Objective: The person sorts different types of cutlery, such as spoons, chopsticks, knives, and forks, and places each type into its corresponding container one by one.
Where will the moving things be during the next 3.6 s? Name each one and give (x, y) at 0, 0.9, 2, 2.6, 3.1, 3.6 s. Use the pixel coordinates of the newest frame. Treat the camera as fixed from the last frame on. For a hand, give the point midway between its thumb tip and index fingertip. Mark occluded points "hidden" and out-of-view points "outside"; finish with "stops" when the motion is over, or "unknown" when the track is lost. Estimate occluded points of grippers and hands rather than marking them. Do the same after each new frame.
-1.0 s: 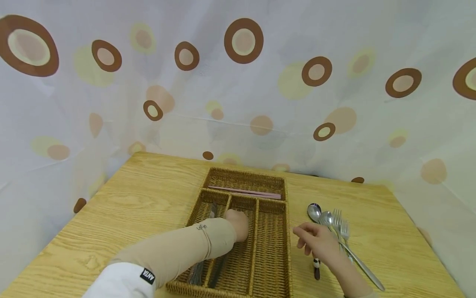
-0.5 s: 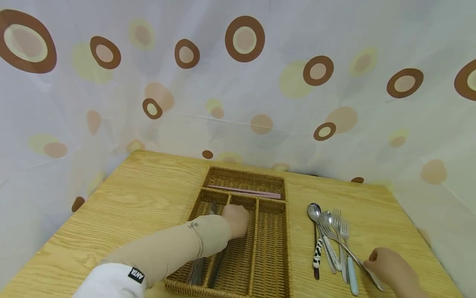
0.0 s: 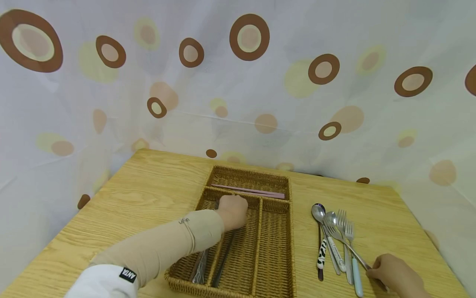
silver fork: (354, 252) (349, 243) (321, 228) (293, 221) (270, 220) (263, 225)
left hand: (246, 216) (250, 211) (256, 192) (267, 194) (273, 199) (272, 209)

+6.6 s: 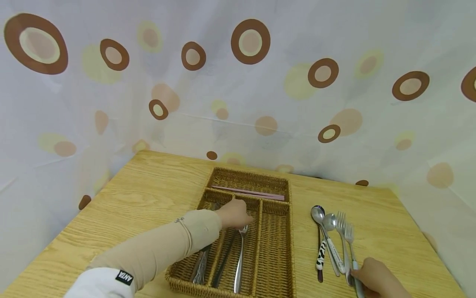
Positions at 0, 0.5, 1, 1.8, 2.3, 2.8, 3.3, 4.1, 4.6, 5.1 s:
fork with light blue handle: (354, 260) (359, 260) (357, 253) (338, 240) (325, 234) (303, 232) (271, 232) (243, 241) (240, 248) (239, 251)
left hand: (253, 220) (254, 219) (253, 219) (252, 215) (254, 213) (259, 212) (271, 214) (253, 226) stops
right hand: (356, 271) (356, 268) (353, 262) (338, 251) (325, 245) (305, 243) (275, 241) (286, 236) (302, 239) (346, 248)

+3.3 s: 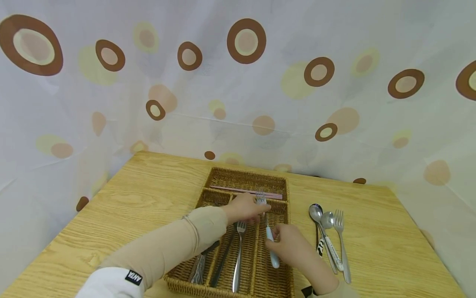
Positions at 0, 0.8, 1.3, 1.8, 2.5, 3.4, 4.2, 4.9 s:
fork with light blue handle: (269, 231) (240, 240) (238, 247) (238, 250) (231, 250) stops
silver fork: (343, 247) (343, 247) (343, 247) (343, 247) (343, 245) (343, 245) (349, 238) (326, 228)
left hand: (269, 213) (251, 225) (248, 229) (249, 226) (247, 223) (244, 220) (248, 217) (257, 207)
right hand: (273, 240) (284, 234) (300, 237) (344, 246) (346, 262) (347, 260) (348, 251) (323, 240)

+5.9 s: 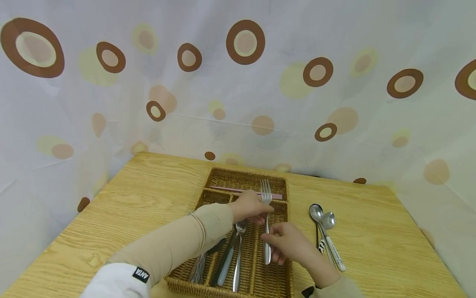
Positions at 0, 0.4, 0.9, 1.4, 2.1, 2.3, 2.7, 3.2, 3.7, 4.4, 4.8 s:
silver fork: (267, 223) (243, 234) (236, 242) (241, 248) (242, 255) stops
spoon with white handle: (327, 238) (327, 238) (327, 238) (327, 238) (327, 238) (322, 236) (322, 235) (326, 233) (320, 228) (302, 223) (287, 225)
left hand: (275, 211) (257, 219) (250, 227) (248, 229) (246, 227) (246, 223) (254, 217) (259, 210) (265, 208) (279, 204) (288, 213)
right hand: (268, 237) (277, 229) (281, 230) (293, 232) (328, 251) (337, 252) (338, 254) (334, 250) (325, 245) (305, 240) (290, 240)

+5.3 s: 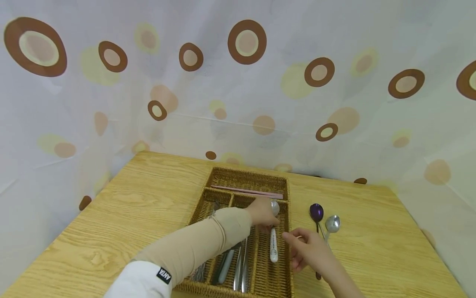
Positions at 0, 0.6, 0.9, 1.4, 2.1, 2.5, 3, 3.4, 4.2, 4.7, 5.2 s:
spoon with white handle: (273, 231) (270, 235) (267, 240) (261, 265) (263, 261) (264, 250) stops
spoon with cow-print handle: (328, 236) (328, 236) (328, 236) (325, 241) (323, 236) (323, 232) (317, 226) (306, 224) (285, 225) (274, 233) (274, 241)
left hand: (278, 218) (274, 227) (275, 228) (276, 233) (275, 237) (278, 223) (277, 212) (278, 209) (288, 215) (277, 225) (279, 226)
right hand: (286, 233) (296, 230) (302, 230) (324, 246) (322, 252) (323, 245) (317, 242) (306, 241) (288, 244) (283, 239) (315, 251)

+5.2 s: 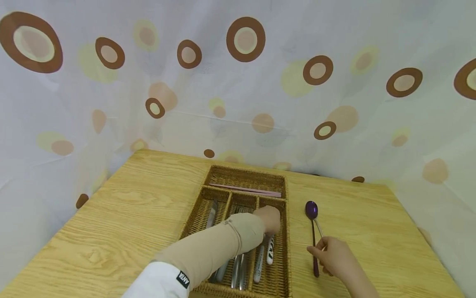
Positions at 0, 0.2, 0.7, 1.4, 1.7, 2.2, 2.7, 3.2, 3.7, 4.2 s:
spoon with cow-print handle: (271, 239) (273, 245) (274, 253) stops
purple spoon: (314, 238) (314, 238) (316, 236) (313, 237) (307, 235) (306, 227) (303, 224) (295, 222) (283, 223) (274, 229)
left hand: (277, 224) (279, 228) (279, 234) (270, 209) (269, 202) (267, 202) (269, 202) (278, 202) (287, 208) (278, 213)
right hand: (313, 249) (317, 259) (322, 260) (321, 258) (315, 252) (309, 244) (303, 240) (295, 238) (280, 238) (286, 231)

